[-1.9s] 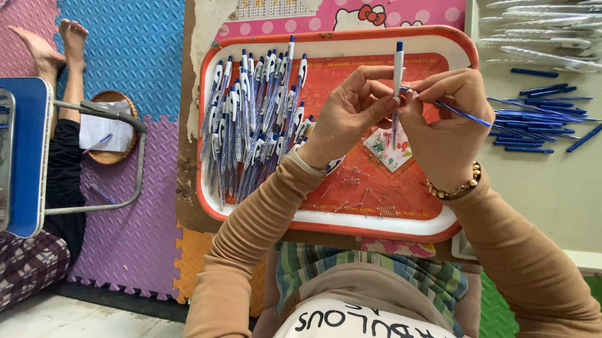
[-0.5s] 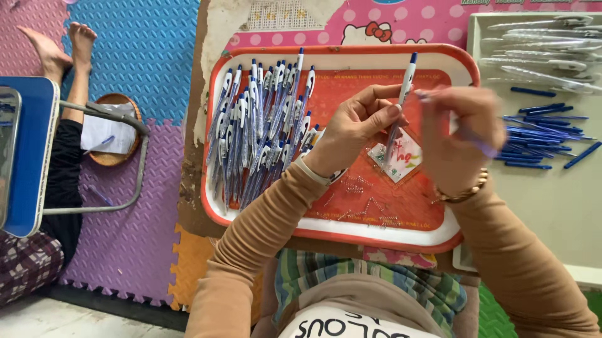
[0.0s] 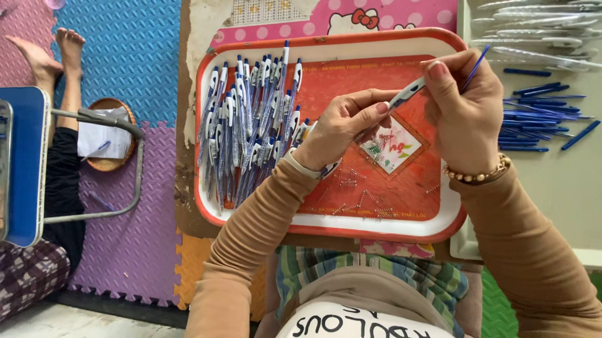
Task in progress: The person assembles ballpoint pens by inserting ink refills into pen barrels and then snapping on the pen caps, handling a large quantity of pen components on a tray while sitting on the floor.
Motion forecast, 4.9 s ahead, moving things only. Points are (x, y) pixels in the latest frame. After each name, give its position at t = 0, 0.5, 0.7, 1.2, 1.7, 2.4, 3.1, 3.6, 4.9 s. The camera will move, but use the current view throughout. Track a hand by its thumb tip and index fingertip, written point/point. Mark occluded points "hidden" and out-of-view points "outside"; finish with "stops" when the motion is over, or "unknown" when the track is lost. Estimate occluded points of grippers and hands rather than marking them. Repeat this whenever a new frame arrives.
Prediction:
thin blue ink refill: (473, 71) (500, 60) (480, 68) (486, 60) (430, 87) (434, 86) (429, 106) (546, 83) hidden
clear pen barrel with white clip: (390, 106) (389, 101) (387, 99) (378, 91) (361, 82) (327, 70) (353, 102) (358, 123) hidden
blue pen plunger: (418, 57) (437, 70) (446, 60) (439, 86) (407, 107) (413, 95) (440, 111) hidden hidden
thin blue ink refill: hidden hidden hidden hidden hidden (394, 97) (404, 105) hidden hidden
left hand: (385, 106)/(404, 92) (382, 101)/(402, 90) (381, 99)/(400, 89) (377, 100)/(382, 90) (359, 81)/(355, 55) (316, 58)/(316, 45) (371, 95)/(366, 101) (384, 107)/(370, 119) (361, 80)/(364, 80)
right hand: (435, 64)/(435, 72) (457, 52)/(448, 55) (438, 61)/(437, 69) (443, 63)/(431, 58) (397, 99)/(391, 99) (408, 105)/(428, 111) (428, 106)/(434, 100) (515, 107)/(535, 104) (559, 39)/(599, 52)

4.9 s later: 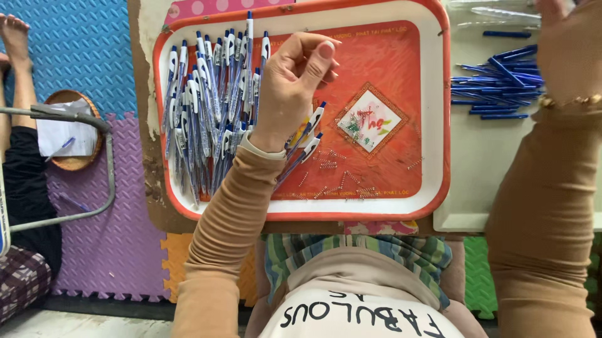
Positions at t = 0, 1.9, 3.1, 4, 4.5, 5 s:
thin blue ink refill: hidden hidden (441, 80) (432, 90) (406, 104) (462, 28)
clear pen barrel with white clip: hidden (299, 143) (361, 90) (363, 88) (363, 86) (351, 80)
blue pen plunger: hidden (326, 107) (372, 33) (371, 31) (370, 28) (386, 36)
left hand: (330, 51)/(335, 50) (334, 121)/(313, 110) (359, 93)/(364, 60) (359, 90)/(367, 53) (362, 87)/(367, 52) (351, 78)/(368, 52)
right hand: outside/(578, 7) (521, 23)/(514, 39) (378, 70)/(398, 74) (376, 76)/(389, 83) (378, 75)/(378, 87) (433, 25)/(396, 22)

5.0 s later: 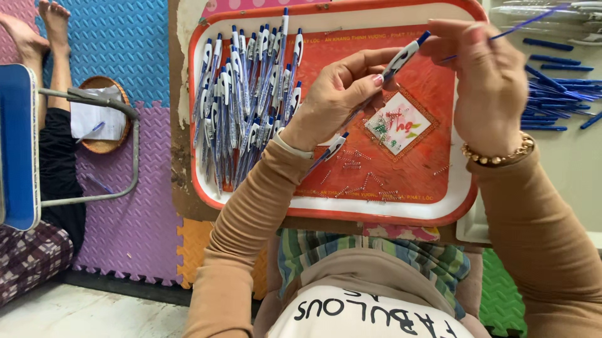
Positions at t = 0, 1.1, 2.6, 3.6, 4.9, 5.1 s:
thin blue ink refill: (506, 33) (574, 38) (448, 80) (380, 97) (539, 44) (562, 37)
clear pen barrel with white clip: (383, 80) (369, 77) (350, 89) (353, 83) hidden hidden
blue pen plunger: (423, 38) (540, 76) hidden hidden hidden hidden
thin blue ink refill: hidden (353, 85) (430, 76) hidden hidden hidden
left hand: (384, 78)/(403, 53) (369, 81)/(379, 68) (356, 64)/(358, 55) (373, 59)/(371, 65) (396, 91)/(391, 93) (393, 90)/(387, 95)
right hand: (476, 27)/(435, 24) (556, 38)/(544, 68) (453, 82)/(446, 77) (382, 107)/(387, 102) (583, 16)/(574, 5) (560, 42)/(549, 44)

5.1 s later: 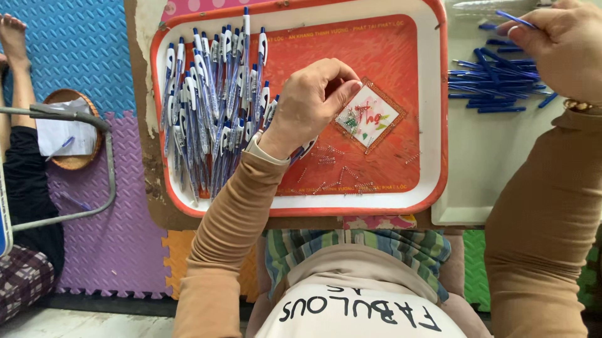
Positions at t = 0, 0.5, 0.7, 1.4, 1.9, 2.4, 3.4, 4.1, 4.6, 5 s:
thin blue ink refill: (517, 20) (497, 25) (488, 27) (449, 37) (439, 62) (424, 78) (412, 94) (434, 50) (524, 15) (406, 58)
clear pen barrel with white clip: (294, 161) (294, 161) (294, 161) (311, 127) (351, 87) (351, 84) (355, 86) (345, 83) (336, 81) (328, 81)
blue pen plunger: hidden hidden (318, 133) (332, 90) (369, 27) (365, 28) (357, 31) (407, 31) (443, 32) hidden
left hand: (358, 83)/(354, 88) (331, 63)/(334, 60) (283, 82)/(280, 86) (314, 122)/(308, 124) (344, 77)/(353, 78) (346, 89)/(355, 77) (353, 93)/(355, 80) (340, 82)/(356, 77) (334, 83)/(348, 75) (329, 82)/(330, 57)
right hand: (516, 25)/(506, 28) (528, 10)/(512, 18) (515, 9)/(497, 12) (404, 45)/(397, 33) (371, 67)/(388, 61) (366, 76)/(387, 72) (368, 75)/(371, 83) (394, 45)/(396, 54) (467, 6)/(464, 15) (379, 77)/(366, 71)

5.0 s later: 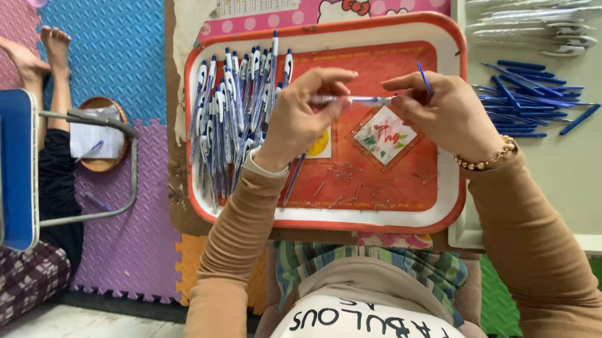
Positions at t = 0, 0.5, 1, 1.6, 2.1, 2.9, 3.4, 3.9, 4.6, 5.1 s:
thin blue ink refill: (425, 81) (424, 84) (425, 93) (581, 55) (393, 119) (595, 12) hidden hidden (443, 84) (436, 98)
clear pen barrel with white clip: (350, 100) (319, 76) (336, 126) (343, 139) (356, 109) (548, 19) hidden hidden hidden hidden
clear pen barrel with white clip: hidden (299, 168) (299, 168) (299, 168) (299, 168) (299, 168) (299, 168) (294, 161) (364, 99) (373, 105)
thin blue ink refill: (362, 100) (380, 97) (377, 108) (511, 70) hidden hidden hidden hidden hidden hidden
left hand: (349, 100)/(353, 77) (308, 70)/(293, 38) (360, 107)/(359, 102) (370, 123)/(368, 119) (352, 96)/(357, 95) (312, 104)/(315, 97) (286, 161)/(286, 156) (302, 158)/(295, 156) (357, 98)/(368, 72) (366, 112)/(375, 77)
right hand: (397, 98)/(385, 91) (397, 107)/(397, 109) (399, 116)/(400, 119) (533, 74)/(541, 74) (376, 130)/(377, 118) (558, 31)/(569, 14) unknown

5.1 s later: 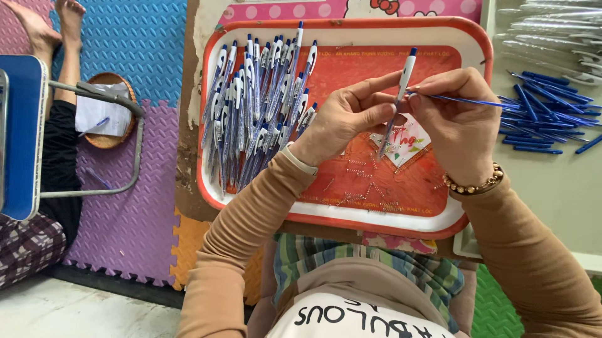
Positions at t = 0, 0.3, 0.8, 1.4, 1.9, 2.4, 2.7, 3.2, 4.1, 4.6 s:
thin blue ink refill: (464, 100) (459, 114) (460, 117) (449, 123) (456, 130) (456, 132) (453, 131) (436, 138) (477, 75) (505, 64)
blue pen plunger: (413, 52) (408, 50) (411, 56) (411, 63) (405, 61) (403, 65) (403, 65) (400, 62) (440, 83) (460, 93)
left hand: (390, 108)/(402, 74) (389, 110)/(400, 75) (394, 114)/(405, 79) (397, 117)/(405, 85) (396, 119)/(403, 82) (397, 120)/(404, 86) (398, 121)/(403, 87) (399, 119)/(400, 88) (390, 107)/(412, 91) (383, 111)/(395, 94)
right hand: (412, 97)/(425, 94) (415, 98)/(420, 98) (418, 100)/(424, 106) (417, 107)/(416, 111) (418, 110)/(421, 114) (417, 109)/(421, 116) (421, 114)/(421, 117) (420, 120)/(415, 120) (444, 76)/(435, 80) (473, 58)/(463, 61)

